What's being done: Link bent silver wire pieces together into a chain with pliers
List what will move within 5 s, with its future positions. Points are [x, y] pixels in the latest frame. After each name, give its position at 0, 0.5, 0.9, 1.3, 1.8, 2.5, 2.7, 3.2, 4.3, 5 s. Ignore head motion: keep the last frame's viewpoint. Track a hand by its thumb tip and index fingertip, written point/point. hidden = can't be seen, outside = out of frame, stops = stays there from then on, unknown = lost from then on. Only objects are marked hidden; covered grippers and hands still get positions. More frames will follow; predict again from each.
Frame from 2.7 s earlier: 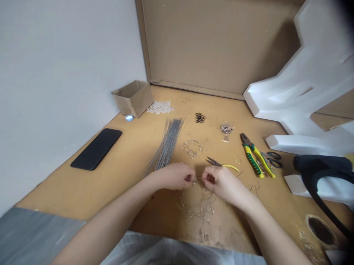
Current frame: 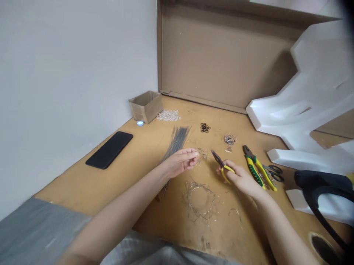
yellow-handled needle-nose pliers: [222, 166] [216, 180] [215, 181] [216, 181] [214, 181] [214, 181] [215, 181] [215, 181] [220, 175] [220, 175]
bent silver wire piece: [201, 154] [203, 162] [206, 162] [209, 162] [211, 166] [210, 166] [211, 166] [211, 167] [202, 165] [202, 165]
left hand: [199, 155]/[195, 157] [202, 159]/[200, 163] [204, 162]/[202, 166] [205, 164]/[202, 167] [205, 166]/[202, 168] [204, 166]/[202, 169] [204, 166]/[202, 169] [205, 167]/[202, 169] [196, 159]/[195, 163] [197, 160]/[197, 164]
right hand: [225, 171]/[220, 171] [217, 187]/[208, 185] [218, 188]/[207, 185] [218, 188]/[207, 186] [219, 188]/[207, 185] [219, 187]/[207, 186] [219, 188]/[208, 186] [218, 188]/[209, 189] [226, 181]/[217, 172] [227, 180]/[220, 175]

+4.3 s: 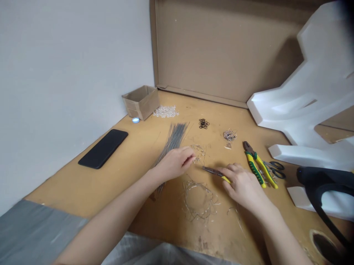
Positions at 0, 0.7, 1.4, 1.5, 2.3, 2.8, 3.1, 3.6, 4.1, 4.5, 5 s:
bent silver wire piece: [199, 163] [199, 164] [195, 155] [197, 156] [207, 165] [209, 166] [208, 172] [212, 170] stops
left hand: [192, 158]/[192, 162] [193, 159]/[194, 162] [194, 152]/[192, 155] [196, 154]/[194, 156] [201, 164]/[199, 166] [204, 166]/[201, 168] [205, 173]/[205, 176] [202, 163]/[202, 169] [210, 178]/[207, 176] [208, 169]/[206, 172] [208, 170]/[206, 174]
right hand: [225, 180]/[216, 170] [226, 179]/[219, 174] [225, 175]/[222, 167] [223, 175]/[221, 167] [216, 174]/[211, 177] [214, 177]/[214, 184] [213, 176]/[210, 182] [220, 172]/[216, 170] [221, 173]/[215, 169] [218, 170]/[214, 169] [217, 172]/[213, 174]

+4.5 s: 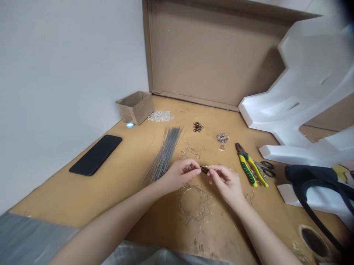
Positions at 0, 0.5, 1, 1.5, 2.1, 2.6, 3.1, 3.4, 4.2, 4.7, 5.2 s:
bent silver wire piece: [205, 169] [204, 170] [207, 176] [203, 173] [204, 175] [203, 175] [202, 178] [203, 178] [201, 178] [202, 178] [201, 167]
left hand: [200, 170]/[199, 173] [201, 172]/[199, 175] [202, 181]/[202, 183] [200, 180]/[201, 184] [203, 182]/[203, 186] [199, 182]/[202, 186] [200, 184]/[202, 188] [201, 184]/[201, 190] [200, 183]/[199, 185] [202, 184]/[201, 185] [197, 179]/[197, 180]
right hand: [210, 172]/[207, 171] [210, 173]/[206, 175] [208, 170]/[206, 171] [206, 172]/[204, 172] [207, 172]/[206, 176] [206, 172]/[205, 175] [204, 172]/[203, 176] [205, 171]/[204, 175] [201, 179]/[203, 180] [203, 178]/[205, 178] [207, 174]/[208, 175]

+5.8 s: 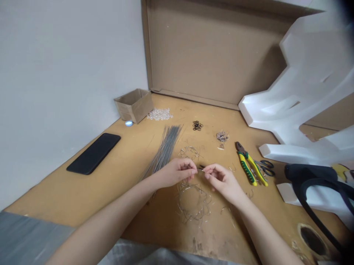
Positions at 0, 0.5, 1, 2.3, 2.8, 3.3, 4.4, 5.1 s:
bent silver wire piece: [201, 170] [202, 170] [202, 172] [198, 170] [194, 184] [194, 186] [194, 186] [198, 182]
left hand: [197, 172]/[196, 175] [203, 171]/[200, 173] [202, 172]/[197, 174] [193, 176]/[191, 172] [186, 187]/[188, 187] [187, 188]/[189, 189] [187, 187]/[189, 189] [192, 185]/[191, 186]
right hand: [205, 174]/[204, 174] [205, 175]/[202, 176] [205, 179]/[202, 176] [209, 172]/[205, 171] [201, 185]/[198, 190] [199, 186]/[197, 191] [199, 188]/[200, 195] [202, 182]/[202, 185]

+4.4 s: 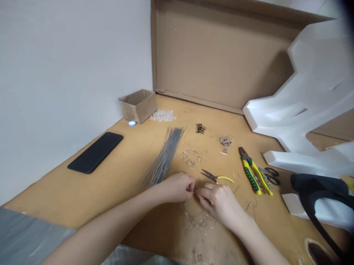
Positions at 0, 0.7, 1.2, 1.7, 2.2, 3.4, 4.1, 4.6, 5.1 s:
yellow-handled needle-nose pliers: [214, 177] [214, 177] [214, 177] [214, 177] [214, 177] [216, 177] [222, 167] [205, 182] [204, 183]
silver wire link chain: [197, 211] [199, 209] [199, 210] [205, 206] [204, 203] [206, 193] [199, 178] [193, 174] [194, 175]
bent silver wire piece: [195, 191] [200, 188] [200, 188] [202, 185] [202, 183] hidden hidden hidden hidden
left hand: [188, 192]/[190, 194] [194, 191]/[193, 191] [193, 191]/[192, 193] [194, 191]/[194, 191] [194, 191]/[194, 189] [198, 174]/[198, 178] [192, 162]/[191, 166] [190, 159]/[190, 161] [190, 163]/[192, 164]
right hand: [201, 194]/[202, 202] [205, 188]/[204, 191] [204, 189]/[203, 192] [207, 187]/[209, 190] [207, 186]/[208, 188] [219, 189]/[215, 173] [228, 172]/[225, 170] [213, 183]/[205, 185] [212, 184]/[207, 190]

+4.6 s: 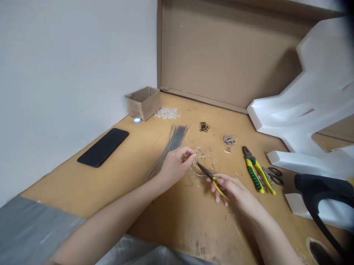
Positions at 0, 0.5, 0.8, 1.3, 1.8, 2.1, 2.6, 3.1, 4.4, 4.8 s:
left hand: [195, 156]/[194, 158] [195, 160]/[197, 161] [194, 161]/[196, 163] [195, 162]/[196, 163] [197, 163]/[197, 165] stops
right hand: [217, 180]/[209, 181] [216, 181]/[211, 186] [220, 180]/[214, 188] [221, 180]/[217, 190] [223, 183]/[214, 187] [222, 182]/[212, 184] [220, 183]/[213, 187] [226, 183]/[217, 187] [219, 185]/[212, 182] [219, 183]/[213, 181]

